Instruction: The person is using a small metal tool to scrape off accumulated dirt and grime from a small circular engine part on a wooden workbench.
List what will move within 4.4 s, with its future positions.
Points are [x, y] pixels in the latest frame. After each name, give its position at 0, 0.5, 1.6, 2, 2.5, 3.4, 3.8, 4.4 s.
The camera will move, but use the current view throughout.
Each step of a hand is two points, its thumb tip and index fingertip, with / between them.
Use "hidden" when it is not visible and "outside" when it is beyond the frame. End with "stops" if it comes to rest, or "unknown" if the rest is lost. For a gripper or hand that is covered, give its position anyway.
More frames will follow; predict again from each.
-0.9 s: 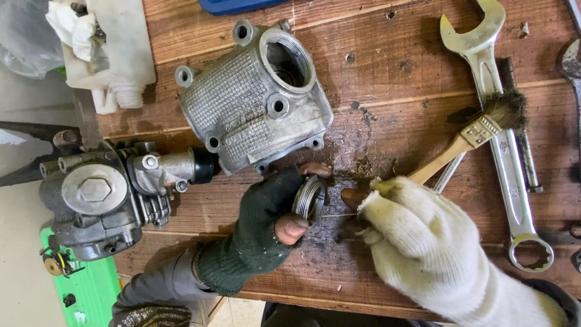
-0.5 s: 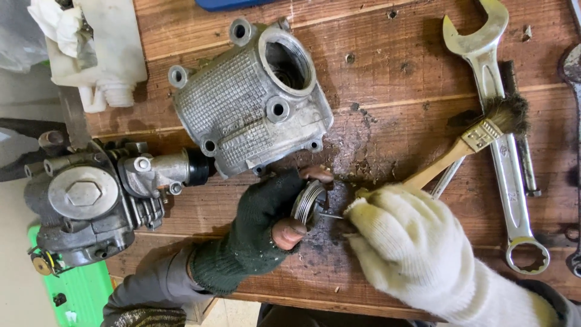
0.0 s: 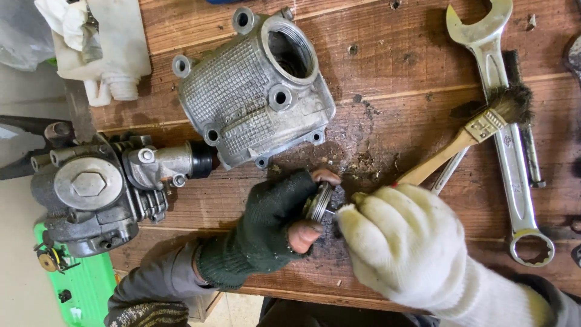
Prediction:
small round threaded metal cap: [320, 203] [319, 209] [323, 218] [320, 216] [314, 211] [314, 215] [317, 213] [318, 218]
thin metal scraping tool: [333, 213] [334, 221] [334, 239] [335, 231] [331, 228] [331, 238] [334, 236] [329, 241]
left hand: [317, 230]/[335, 180] [311, 235]/[338, 188] [312, 244]/[344, 196] [308, 242]/[342, 192] [294, 237]/[338, 189] [300, 244]/[340, 194] [300, 238]/[343, 198] [300, 243]/[343, 197]
right hand: [354, 222]/[346, 212] [340, 231]/[340, 216] [342, 238]/[336, 230] [349, 239]/[346, 217] [348, 237]/[346, 220] [346, 250]/[348, 245] [342, 238]/[341, 227] [346, 250]/[345, 240]

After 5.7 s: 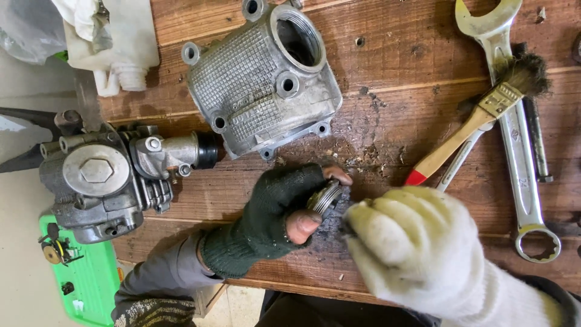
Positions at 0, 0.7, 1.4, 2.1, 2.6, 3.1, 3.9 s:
thin metal scraping tool: [345, 228] [343, 226] [340, 224] [345, 208] [341, 207] stops
left hand: [315, 219]/[346, 181] [327, 218]/[347, 176] [316, 224]/[347, 182] [310, 214]/[343, 161] [309, 213]/[346, 163] stops
right hand: [349, 227]/[354, 213] [351, 222]/[354, 214] [344, 236]/[355, 245] [351, 219]/[356, 208] [348, 218]/[350, 205] [344, 218]/[346, 208] [343, 218]/[344, 211]

